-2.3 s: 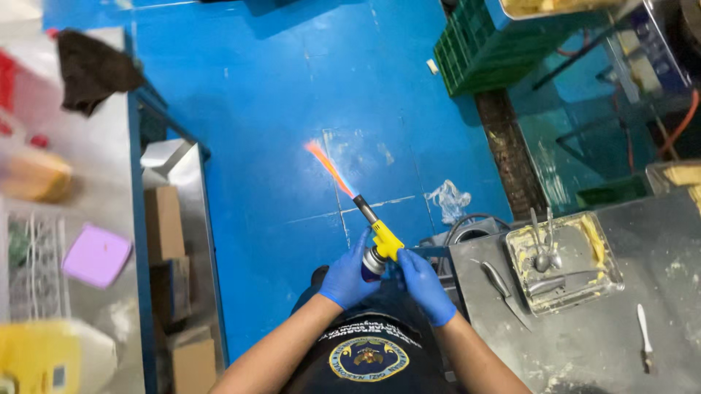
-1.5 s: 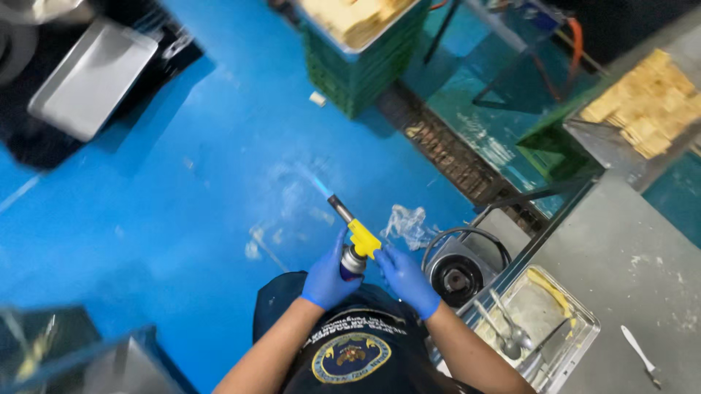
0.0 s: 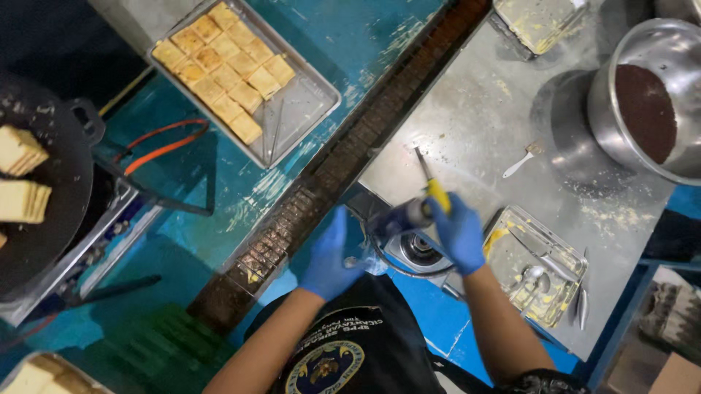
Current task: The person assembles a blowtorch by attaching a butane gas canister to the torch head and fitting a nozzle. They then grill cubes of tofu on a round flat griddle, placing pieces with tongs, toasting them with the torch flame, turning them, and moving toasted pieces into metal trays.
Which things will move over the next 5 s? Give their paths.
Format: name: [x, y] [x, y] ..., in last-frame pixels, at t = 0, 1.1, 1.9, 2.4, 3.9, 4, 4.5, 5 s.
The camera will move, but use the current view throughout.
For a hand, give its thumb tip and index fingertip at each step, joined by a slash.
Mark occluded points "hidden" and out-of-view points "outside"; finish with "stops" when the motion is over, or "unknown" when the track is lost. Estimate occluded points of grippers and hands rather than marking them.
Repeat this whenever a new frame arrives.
yellow blowtorch with butane canister: [416, 212] [443, 140] hidden hidden hidden hidden hidden hidden
metal tongs: [271, 131] [271, 131] [281, 83] [224, 89] [69, 177] [70, 184] [54, 180] [88, 187]
square tofu piece: hidden outside outside outside outside outside outside [42, 195]
left hand: [370, 262]/[335, 207] [131, 269]/[126, 272] [178, 233]/[171, 240] [118, 215]/[114, 223] outside outside outside outside
right hand: [431, 202]/[440, 200] [327, 110]/[342, 101] [279, 118]/[278, 106] [228, 102]/[234, 94] [68, 185]/[80, 174] [67, 190]/[82, 177] [47, 186]/[69, 188] [80, 193]/[92, 179]

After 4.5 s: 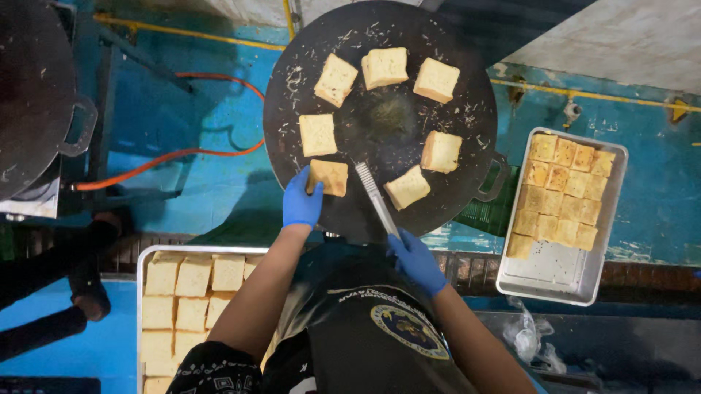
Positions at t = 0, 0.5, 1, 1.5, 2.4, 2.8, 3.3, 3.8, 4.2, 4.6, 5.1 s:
metal tongs: [379, 205] [392, 233] [432, 233] [439, 232] [470, 237] [488, 189] [489, 172] [494, 175] [520, 196] [506, 181] [506, 107]
square tofu piece: [328, 177] [355, 190] [367, 183] stops
square tofu piece: [407, 187] [407, 187] [415, 188] [423, 189] [408, 197] [413, 184] stops
square tofu piece: [436, 80] [436, 80] [436, 80] [436, 80] [436, 80] [436, 80] [436, 80] [436, 80] [436, 80] [436, 80] [449, 71]
left hand: [322, 180]/[308, 162] [348, 195]/[340, 169] [408, 184]/[405, 167] [412, 178]/[421, 168] [391, 197]/[414, 184] [436, 152]/[430, 132] [445, 131]/[445, 121] [444, 152]/[444, 142] [453, 153]/[445, 135] [456, 152]/[449, 133] [446, 100]/[440, 70]
right hand: [389, 237]/[387, 234] [399, 263]/[407, 249] [445, 260]/[437, 268] [443, 266]/[455, 248] [465, 278]/[471, 259] [504, 214]/[502, 225] [511, 194]/[505, 183] [527, 202]/[515, 177] [540, 232]/[540, 197] [525, 218]/[528, 184] [522, 127]/[516, 135]

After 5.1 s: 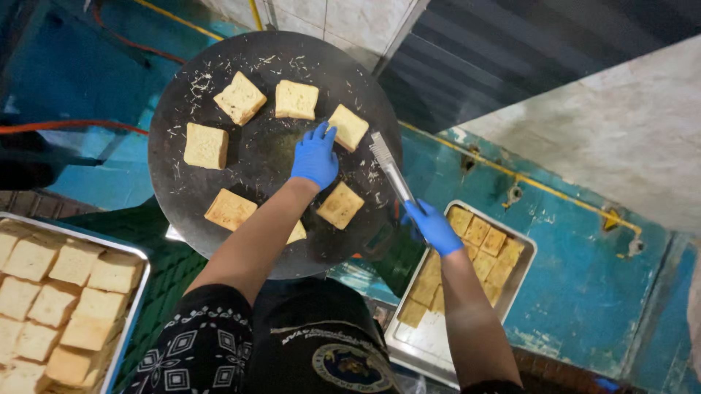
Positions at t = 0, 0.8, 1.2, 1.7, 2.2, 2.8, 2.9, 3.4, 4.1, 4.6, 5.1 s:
metal tongs: [394, 177] [388, 154] [419, 181] [402, 186] [327, 156] [328, 147] [332, 146] [327, 142] [329, 122] [301, 147] [294, 130]
square tofu piece: [296, 100] [296, 100] [296, 100] [296, 100] [304, 101] [313, 95] [319, 96] [302, 103] [303, 99] stops
square tofu piece: [240, 98] [240, 98] [240, 98] [240, 98] [240, 98] [240, 98] [240, 98] [240, 98] [240, 98] [250, 97] [254, 95]
left hand: [335, 154]/[335, 123] [336, 133]/[328, 106] [354, 165]/[353, 131] [354, 156]/[350, 123] [288, 122]/[291, 87] [295, 114]/[292, 72] [302, 115]/[301, 76] [278, 117]/[274, 87] [291, 106]/[283, 84] [225, 64]/[227, 56] [245, 53]/[241, 55]
right hand: [406, 201]/[403, 207] [435, 181]/[415, 154] [439, 222]/[446, 190] [400, 234]/[406, 220] [329, 175]/[326, 185] [321, 186]/[335, 172] [323, 189]/[339, 174] [319, 181]/[335, 170] [337, 158]/[349, 142] [322, 180]/[323, 173] [309, 162]/[318, 144]

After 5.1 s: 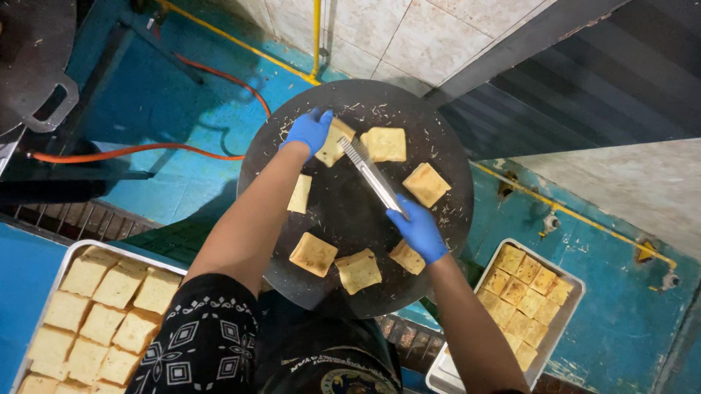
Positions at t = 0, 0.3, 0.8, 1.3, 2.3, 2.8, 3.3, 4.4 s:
metal tongs: [372, 178] [370, 185] [354, 199] [355, 215] [343, 229] [387, 295] outside outside
square tofu piece: [299, 194] [299, 194] [299, 194] [290, 194] [281, 205] [288, 214] [281, 214] [303, 245]
left hand: [335, 106]/[326, 103] [318, 125]/[315, 122] [319, 139]/[320, 120] [279, 174]/[279, 171] [278, 204]/[274, 197] [276, 226]/[293, 197] [294, 254]/[306, 234] outside/[295, 385]
right hand: [387, 211]/[394, 192] [400, 220]/[400, 192] [386, 232]/[385, 208] [382, 238]/[384, 239] [380, 247]/[375, 222] [392, 337]/[413, 315] outside [427, 393]/[436, 392]

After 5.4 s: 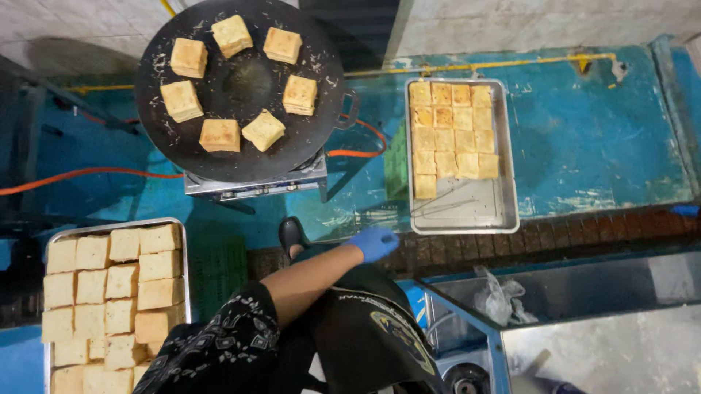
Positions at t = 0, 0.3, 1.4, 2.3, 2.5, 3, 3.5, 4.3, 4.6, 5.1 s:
yellow blowtorch with butane canister: [567, 389] [579, 345] [396, 238] [389, 231] [387, 228] [383, 221] [361, 221] [298, 166] [263, 147] [248, 139]
left hand: [404, 242]/[400, 240] [423, 276]/[431, 265] [406, 261]/[390, 208] [401, 255]/[391, 205] [400, 252]/[389, 201] [397, 244]/[377, 190] [379, 245]/[352, 195] [315, 188]/[292, 135] [278, 163]/[257, 134] [262, 197]/[267, 193]
right hand: [580, 360]/[600, 366] [564, 314]/[586, 313] [426, 240]/[423, 259] [411, 241]/[420, 239] [408, 238]/[419, 237] [404, 229]/[414, 229] [385, 227]/[393, 228] [325, 216]/[337, 182] [288, 199]/[309, 157] [263, 172]/[285, 135]

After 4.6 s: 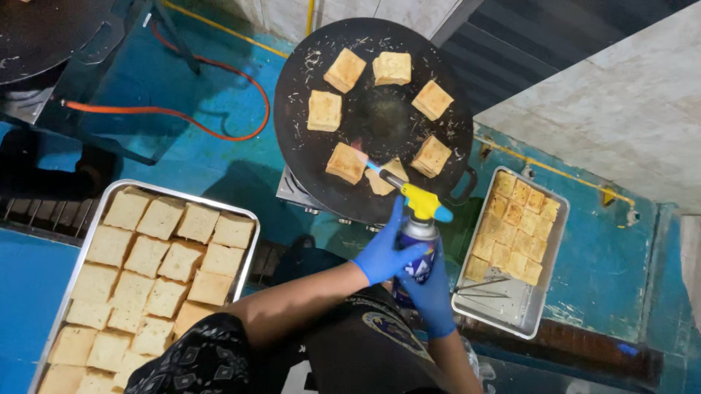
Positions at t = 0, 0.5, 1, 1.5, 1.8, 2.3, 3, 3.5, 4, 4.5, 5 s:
yellow blowtorch with butane canister: [417, 233] [406, 217] [390, 244] [366, 252] [401, 250] [400, 254] [402, 267] [430, 244] [442, 224] [449, 212] [446, 239]
left hand: [421, 251]/[398, 203] [362, 251]/[359, 241] [357, 248]/[351, 236] [349, 260]/[345, 251] [347, 261]/[343, 252] [349, 262]/[345, 252] [338, 264]/[337, 255] [335, 262]/[334, 255] [338, 259]/[338, 250] [339, 254]/[340, 245] [340, 252]/[334, 255]
right hand: [399, 275]/[430, 240] [391, 242]/[418, 211] [377, 272]/[409, 233] [358, 278]/[388, 238] [383, 270]/[421, 241] [383, 278]/[420, 251] [386, 286]/[409, 266] [413, 254]/[439, 240] [423, 238]/[459, 223] [427, 227]/[463, 212] [428, 255]/[462, 238]

